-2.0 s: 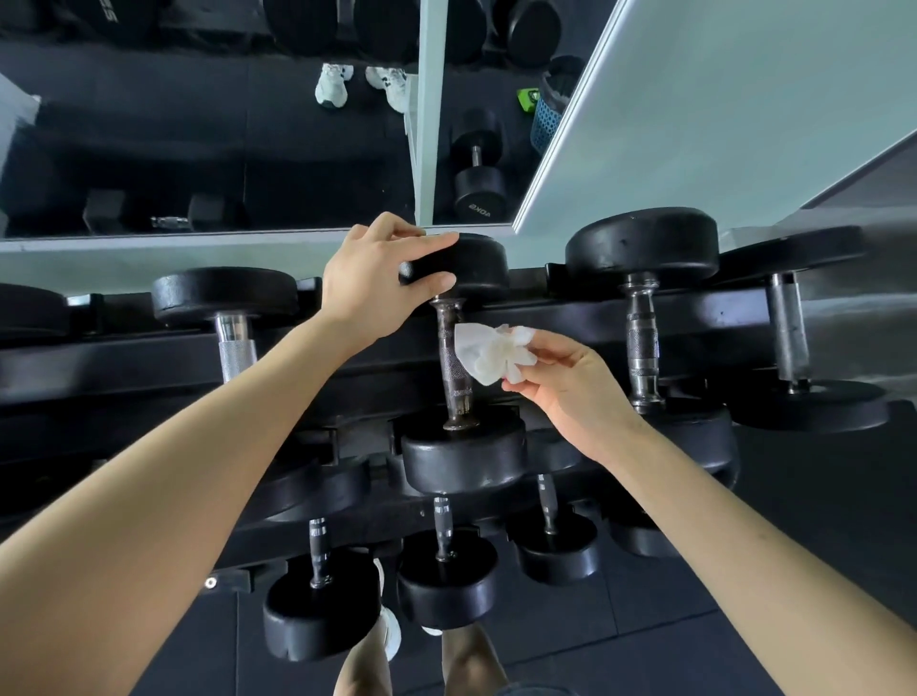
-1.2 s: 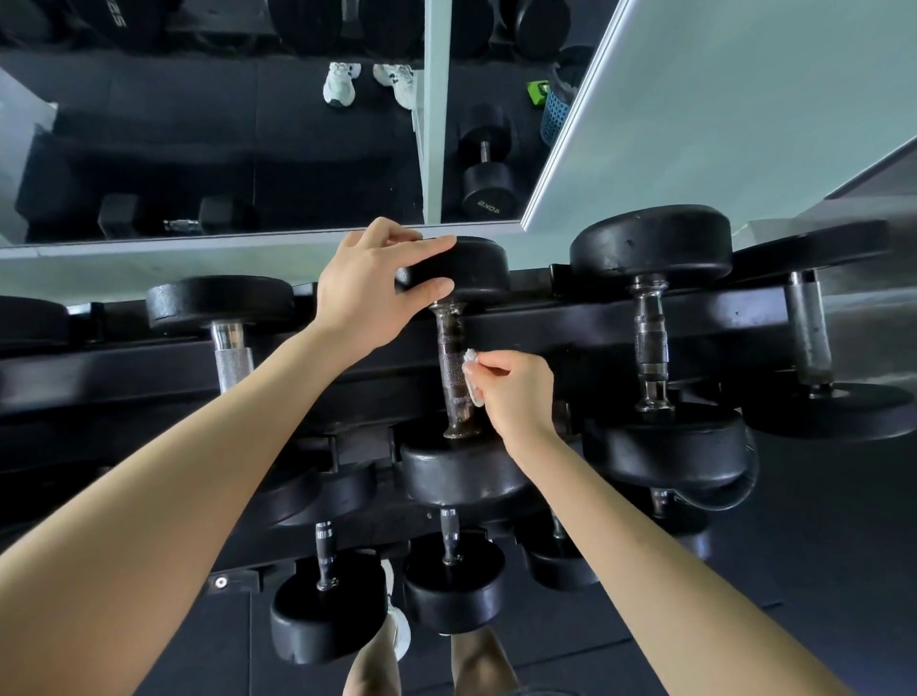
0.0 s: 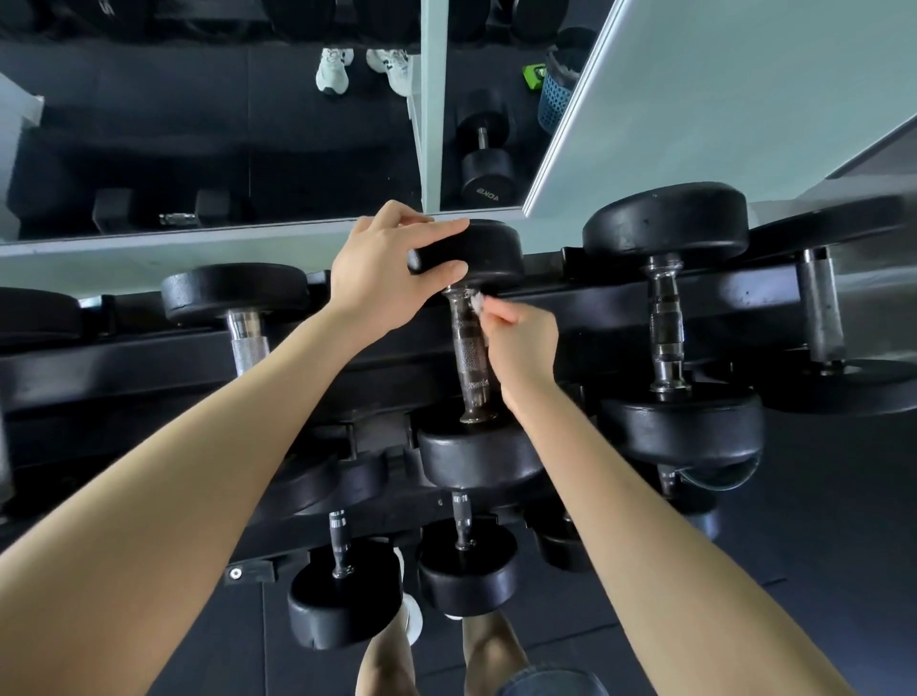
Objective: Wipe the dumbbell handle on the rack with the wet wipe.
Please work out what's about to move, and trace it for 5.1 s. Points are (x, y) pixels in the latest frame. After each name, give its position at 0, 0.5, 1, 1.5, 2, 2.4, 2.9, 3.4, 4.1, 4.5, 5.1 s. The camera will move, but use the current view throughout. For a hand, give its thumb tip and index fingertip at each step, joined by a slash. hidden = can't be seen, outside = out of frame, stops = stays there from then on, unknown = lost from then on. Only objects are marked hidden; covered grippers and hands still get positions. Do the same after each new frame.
white wet wipe: (477, 303) (495, 395) (478, 396) (483, 355) (462, 358) (487, 346) (469, 351) (484, 329) (467, 334) (471, 318) (422, 394)
left hand: (461, 257)/(463, 214) (464, 259)/(465, 214) (464, 259)/(465, 214) (499, 221)/(418, 255) (477, 232)/(400, 260) (491, 222)/(425, 256) (453, 239)/(402, 260) (461, 257)/(430, 218) (453, 267)/(456, 227) (453, 266)/(455, 226) (430, 252)/(437, 210)
right hand: (483, 311)/(472, 300) (504, 394)/(492, 400) (473, 389)/(478, 398) (478, 356)/(490, 341) (449, 358)/(443, 355) (468, 345)/(470, 349) (455, 352)/(463, 364) (474, 328)/(487, 331) (479, 325)/(483, 367) (473, 320)/(467, 326) (417, 380)/(439, 391)

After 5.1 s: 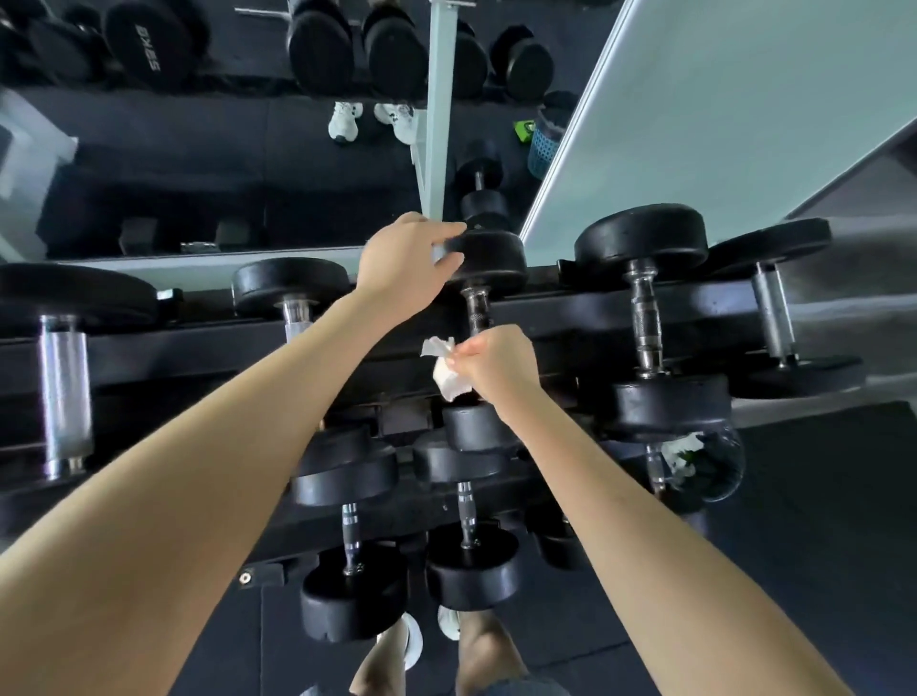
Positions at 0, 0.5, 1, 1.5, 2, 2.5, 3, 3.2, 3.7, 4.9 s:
white wet wipe: (446, 367) (379, 370) (299, 389) (269, 320) (276, 332) (296, 410) (297, 346) (296, 397) (304, 414) (304, 373)
left hand: (457, 247)/(461, 216) (236, 296)/(244, 274) (249, 268)/(247, 243) (263, 273)/(261, 251) (263, 273)/(264, 256) (263, 273)/(261, 256) (264, 272)/(261, 254) (264, 273)/(262, 255) (264, 272)/(261, 254) (273, 264)/(251, 271)
right hand: (442, 353)/(459, 366) (382, 365)/(381, 360) (312, 372)/(298, 387) (284, 321)/(276, 330) (275, 344)/(264, 361) (293, 402)/(311, 395) (314, 331)/(303, 345) (308, 383)/(302, 406) (314, 397)/(318, 424) (295, 352)/(301, 355)

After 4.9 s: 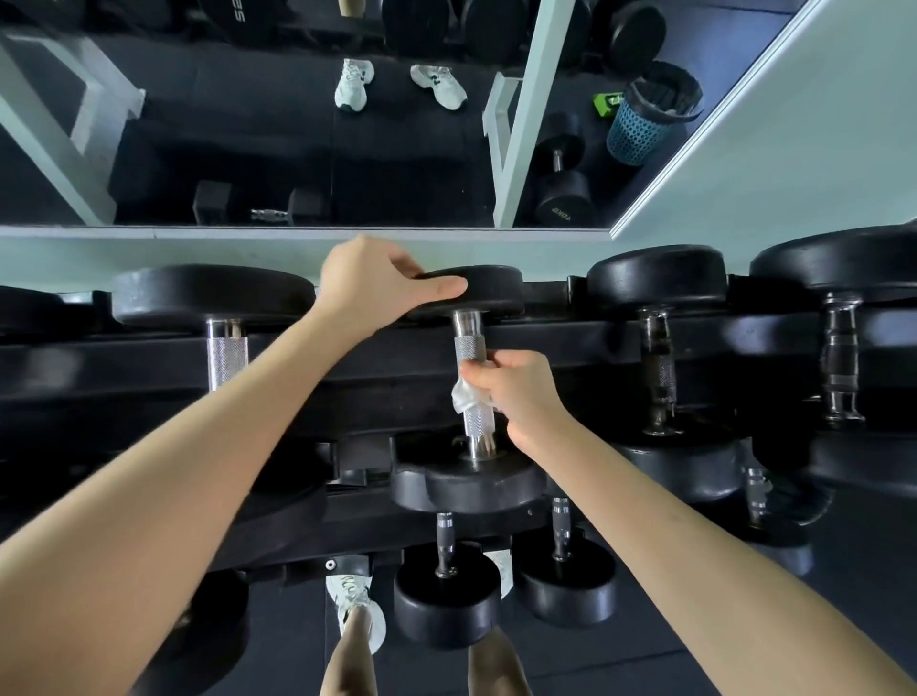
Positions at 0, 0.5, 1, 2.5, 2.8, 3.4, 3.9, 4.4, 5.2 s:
white wet wipe: (467, 393) (442, 393) (445, 377) (440, 358) (476, 447) (480, 396) (463, 383) (467, 434) (455, 388)
left hand: (467, 277)/(424, 278) (453, 285)/(418, 281) (460, 282)/(426, 279) (461, 281)/(428, 276) (460, 281)/(427, 278) (450, 283)/(420, 282) (424, 289)/(404, 287) (426, 288)/(407, 286) (495, 276)/(435, 278)
right hand: (459, 370)/(462, 372) (438, 363)/(451, 381) (445, 344)/(452, 362) (467, 350)/(459, 363) (478, 445)/(469, 449) (477, 390)/(470, 390) (454, 376)/(472, 415) (465, 415)/(493, 450) (445, 382)/(450, 374)

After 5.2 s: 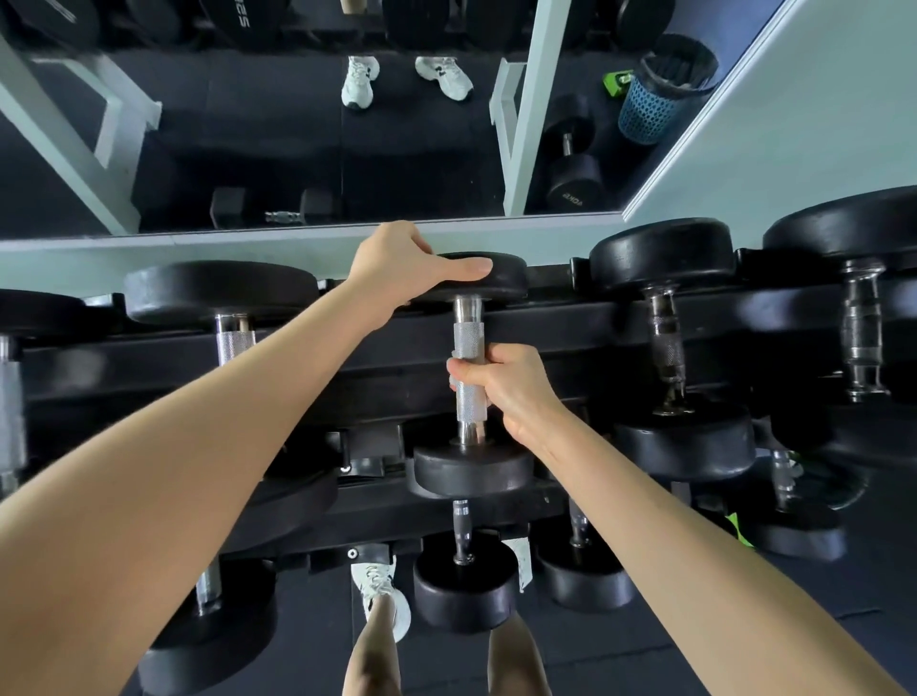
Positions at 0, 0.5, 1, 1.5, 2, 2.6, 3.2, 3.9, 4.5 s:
white wet wipe: (458, 373) (465, 371) (476, 382) (469, 406) (471, 406) (468, 389) (473, 383) (462, 390) (469, 394)
left hand: (491, 259)/(433, 265) (436, 273)/(408, 265) (461, 270)/(426, 250) (461, 274)/(429, 254) (460, 274)/(427, 257) (469, 261)/(412, 254) (490, 259)/(419, 275) (455, 259)/(401, 284) (459, 256)/(418, 286)
right hand: (448, 367)/(454, 360) (435, 372)/(467, 381) (482, 366)/(470, 345) (480, 377)/(491, 418) (480, 379)/(496, 410) (469, 368)/(460, 367) (457, 355)/(461, 351) (456, 375)/(460, 387) (460, 383)/(475, 408)

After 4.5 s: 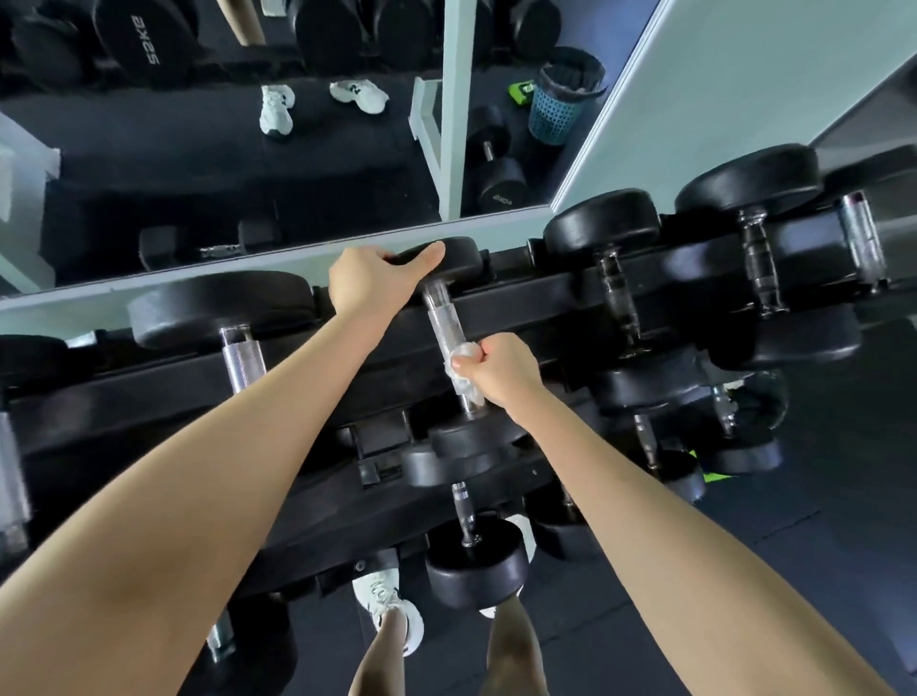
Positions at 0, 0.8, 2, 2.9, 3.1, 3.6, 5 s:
white wet wipe: (464, 367) (395, 374) (217, 364) (206, 350) (262, 369) (223, 336) (259, 418)
left hand: (442, 243)/(408, 275) (239, 197)/(252, 213) (193, 283)/(192, 269) (185, 283)/(182, 266) stops
right hand: (455, 359)/(472, 379) (384, 360)/(401, 349) (211, 371)/(218, 365) (220, 360)/(215, 387) (267, 363)/(267, 371) (220, 326)/(230, 338) (251, 420)/(280, 435)

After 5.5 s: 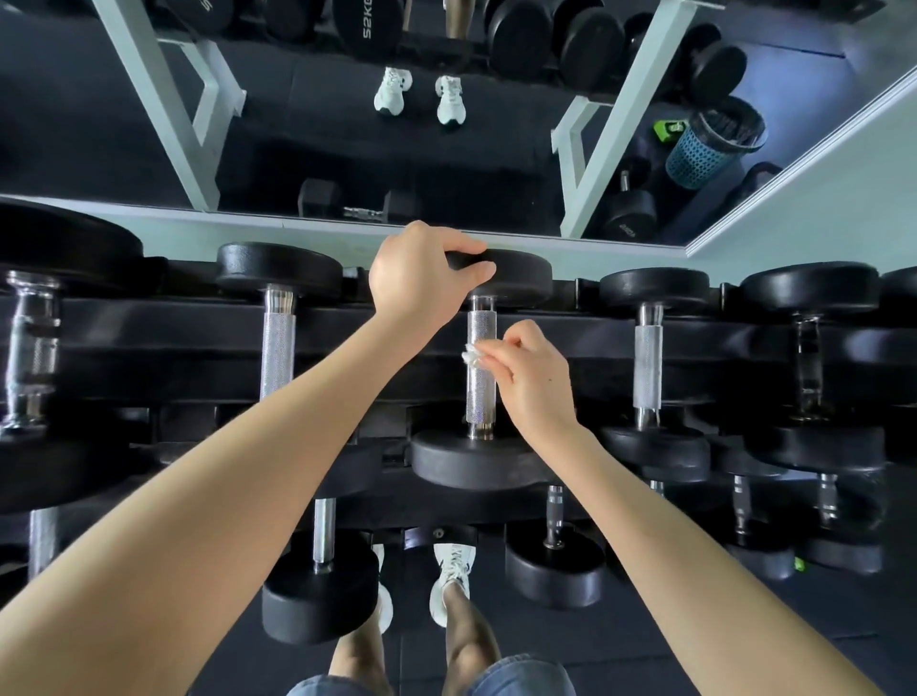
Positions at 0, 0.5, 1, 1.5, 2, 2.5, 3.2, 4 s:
white wet wipe: (471, 356) (472, 335) (467, 341) (468, 394) (493, 323) (483, 364) (462, 423) (462, 376)
right hand: (475, 346)/(482, 350) (506, 344)/(476, 329) (497, 352)/(473, 341) (497, 397)/(467, 399) (493, 337)/(475, 325) (477, 363)/(483, 349) (453, 414)/(478, 426) (461, 370)/(467, 386)

